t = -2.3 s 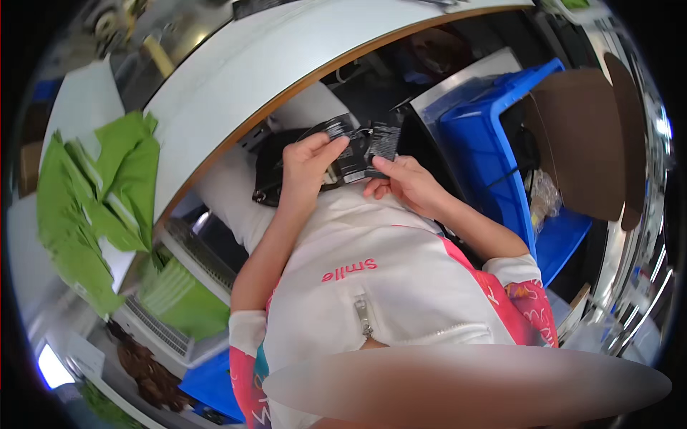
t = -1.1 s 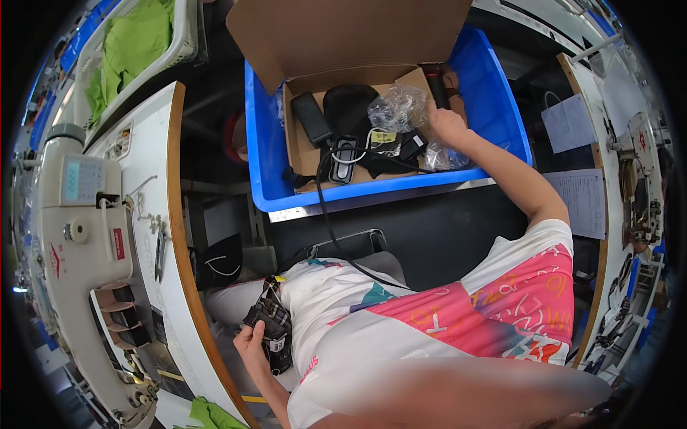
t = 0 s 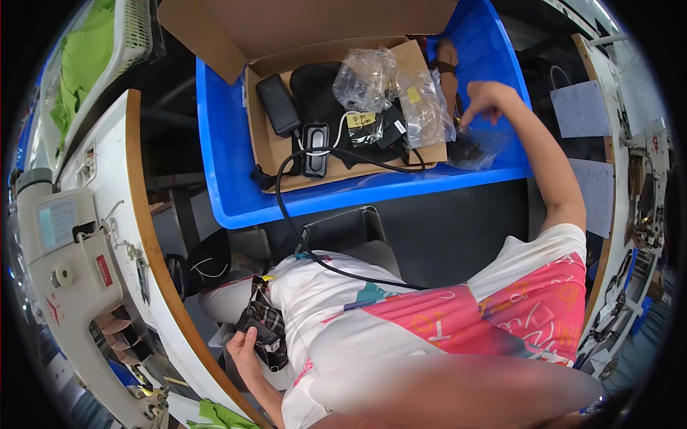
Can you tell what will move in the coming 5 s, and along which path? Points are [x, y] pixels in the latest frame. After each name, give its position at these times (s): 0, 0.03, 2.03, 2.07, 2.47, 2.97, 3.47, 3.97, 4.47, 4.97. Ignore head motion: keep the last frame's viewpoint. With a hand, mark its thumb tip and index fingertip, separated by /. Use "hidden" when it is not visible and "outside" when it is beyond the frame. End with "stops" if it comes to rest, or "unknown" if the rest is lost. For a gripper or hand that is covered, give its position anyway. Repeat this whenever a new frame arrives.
clear plastic bag of labels: [476, 149] [476, 149] [257, 261] [255, 263] [248, 267] [268, 260] [261, 246] [268, 246] [274, 249] [275, 249]
black printed care label: hidden hidden [255, 279] [265, 254] hidden hidden hidden hidden hidden hidden
small bunch of black care labels: [259, 327] [260, 329] [261, 306] [260, 308] [252, 320] [261, 320] [249, 318] stops
left hand: [255, 328]/[257, 321] [255, 329]/[256, 321] [257, 316]/[255, 308] [253, 317]/[248, 308] [246, 326]/[205, 314] [248, 325]/[218, 311] [240, 324]/[232, 311] stops
right hand: [463, 117]/[481, 107] [466, 130]/[482, 119] [252, 271]/[248, 259] [253, 237]/[249, 223] [458, 55]/[459, 28] [228, 301]/[229, 292] [223, 281]/[222, 275] [210, 297]/[205, 293] [221, 297]/[204, 289] [217, 296]/[220, 293]

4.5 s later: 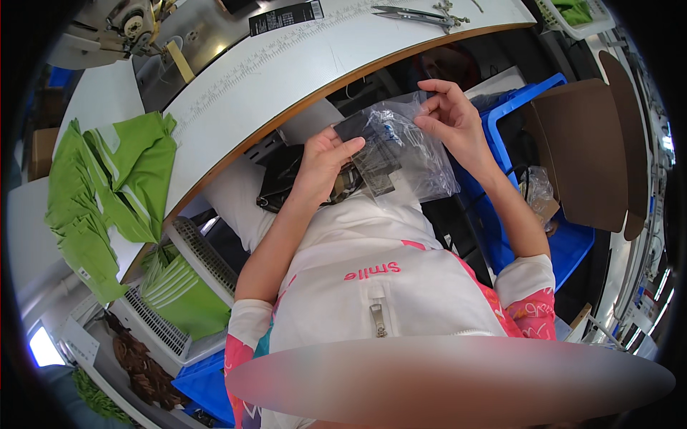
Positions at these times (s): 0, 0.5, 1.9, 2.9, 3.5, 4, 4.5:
clear plastic bag of labels: [404, 149] [404, 149] [339, 138] [342, 135] [344, 153] [346, 172] [348, 161]
small bunch of black care labels: [367, 153] [368, 152] [335, 155] [325, 158] [337, 168] [341, 182] [347, 176]
left hand: [360, 138]/[363, 126] [360, 144]/[363, 127] [319, 152]/[324, 126] [325, 164]/[313, 136] [347, 187]/[343, 154] [342, 149]/[344, 143] [342, 131]/[351, 135]
right hand: [420, 118]/[420, 95] [421, 113]/[418, 115] [355, 174]/[349, 153] [372, 155]/[370, 153] [391, 134]/[384, 134] [383, 165]/[385, 147] [400, 149]/[382, 143]

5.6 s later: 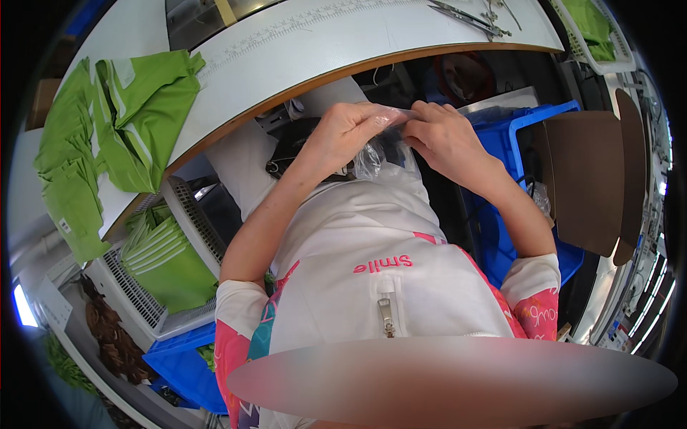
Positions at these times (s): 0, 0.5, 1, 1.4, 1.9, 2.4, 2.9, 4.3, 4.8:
clear plastic bag of labels: [381, 147] [375, 146] [377, 147] [379, 130] [364, 109] [363, 137] [363, 135] [372, 137] [373, 131]
black care label with barcode: hidden hidden [404, 118] [440, 65] [393, 25] stops
black care label with barcode: hidden hidden hidden hidden hidden hidden hidden [387, 129] [419, 42]
left hand: [387, 114]/[399, 115] [389, 129]/[388, 130] [389, 123]/[383, 134] [376, 110]/[381, 121] [344, 68]/[368, 86] [363, 72]/[380, 91] [363, 89]/[375, 103] [366, 137]/[378, 131] [360, 133]/[373, 127]
right hand: [412, 138]/[414, 135] [410, 140]/[418, 134] [407, 126]/[415, 129] [467, 56]/[456, 53] outside [414, 112]/[418, 99] [404, 146]/[401, 130] [396, 123]/[402, 118] [437, 22]/[429, 22]

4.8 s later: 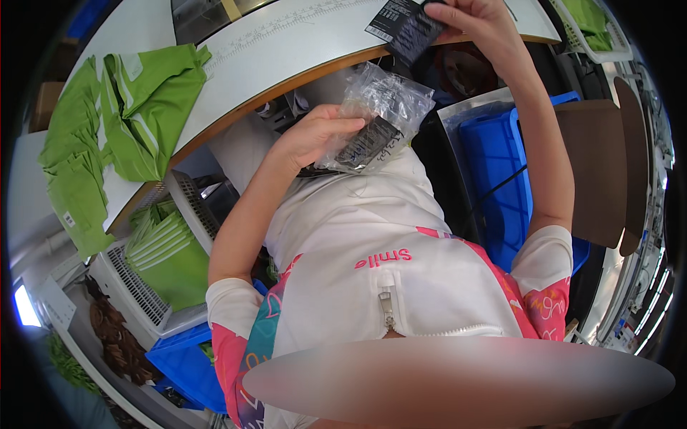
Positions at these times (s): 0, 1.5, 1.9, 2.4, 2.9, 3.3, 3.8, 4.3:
clear plastic bag of labels: [376, 120] [556, 210] [534, 223] hidden hidden hidden hidden hidden
black care label with barcode: [389, 18] hidden hidden hidden hidden hidden [384, 24] [399, 31]
black care label with barcode: [416, 32] [384, 13] [384, 13] [384, 13] [384, 13] [382, 13] [361, 14] [346, 7]
left hand: [362, 122]/[376, 117] [374, 72]/[380, 61] [321, 35]/[323, 23] [320, 59]/[321, 47] [340, 41]/[339, 31] [361, 26]/[347, 13] [347, 37]/[330, 25] [316, 32]/[313, 28]
right hand: [432, 12]/[425, 14] [572, 221]/[570, 212] [566, 198]/[569, 197] outside outside [407, 58]/[395, 36] [397, 62]/[385, 38] [406, 67]/[398, 52]

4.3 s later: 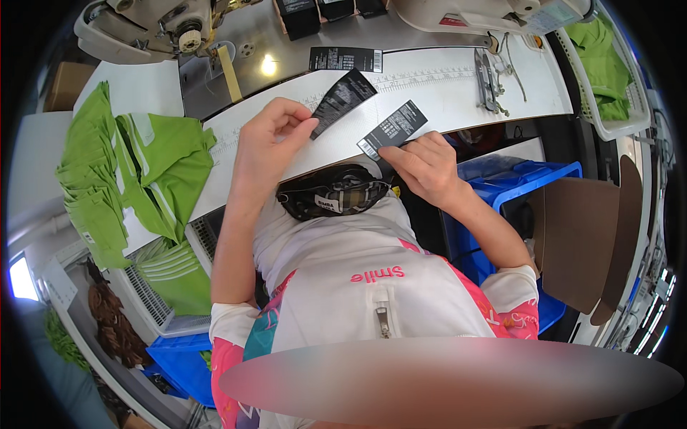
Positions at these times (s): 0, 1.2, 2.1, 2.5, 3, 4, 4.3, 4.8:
clear plastic bag of labels: hidden [519, 283] [519, 283] [519, 283] [519, 283] [506, 291] [504, 294] [553, 275]
black care label with barcode: [392, 130] [376, 150] [340, 158] [343, 161] [389, 195] [459, 231] [453, 233] [460, 240]
black care label with barcode: [341, 102] [309, 157] [317, 130] [322, 133] [388, 169] [468, 213] [464, 215] [467, 223]
left hand: [312, 127]/[309, 122] [299, 133]/[304, 125] [330, 147]/[337, 141] [334, 147]/[339, 143] [387, 182]/[391, 175] [462, 224]/[466, 221] [458, 226]/[461, 224] [460, 233]/[465, 231]
right hand: [395, 161]/[388, 151] [385, 174]/[388, 129] [347, 175]/[346, 172] [362, 168]/[352, 170] [411, 203]/[409, 202] [517, 281]/[523, 272] [518, 288]/[521, 286] [566, 289]/[564, 287]

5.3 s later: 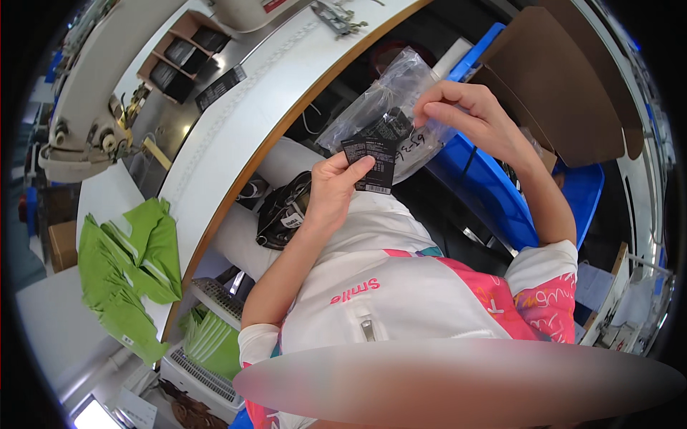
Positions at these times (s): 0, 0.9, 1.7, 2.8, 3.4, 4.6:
clear plastic bag of labels: [386, 116] [388, 171] [373, 170] [367, 166] [354, 165] [379, 165]
black care label with barcode: [377, 164] [327, 183] [345, 172] [338, 169] [324, 174] hidden
black care label with barcode: [353, 150] hidden [321, 161] [313, 159] [302, 156] hidden
black care label with barcode: hidden hidden hidden [384, 148] [422, 185] [344, 166]
left hand: [372, 163]/[378, 151] [326, 181]/[332, 171] [335, 166]/[339, 160] [328, 165]/[332, 157] [309, 163]/[317, 154] [336, 162]/[345, 156]
right hand: [431, 111]/[425, 113] [434, 161]/[433, 159] [418, 159]/[414, 150] [399, 151]/[400, 159] [444, 181]/[436, 177] [370, 184]/[360, 179]

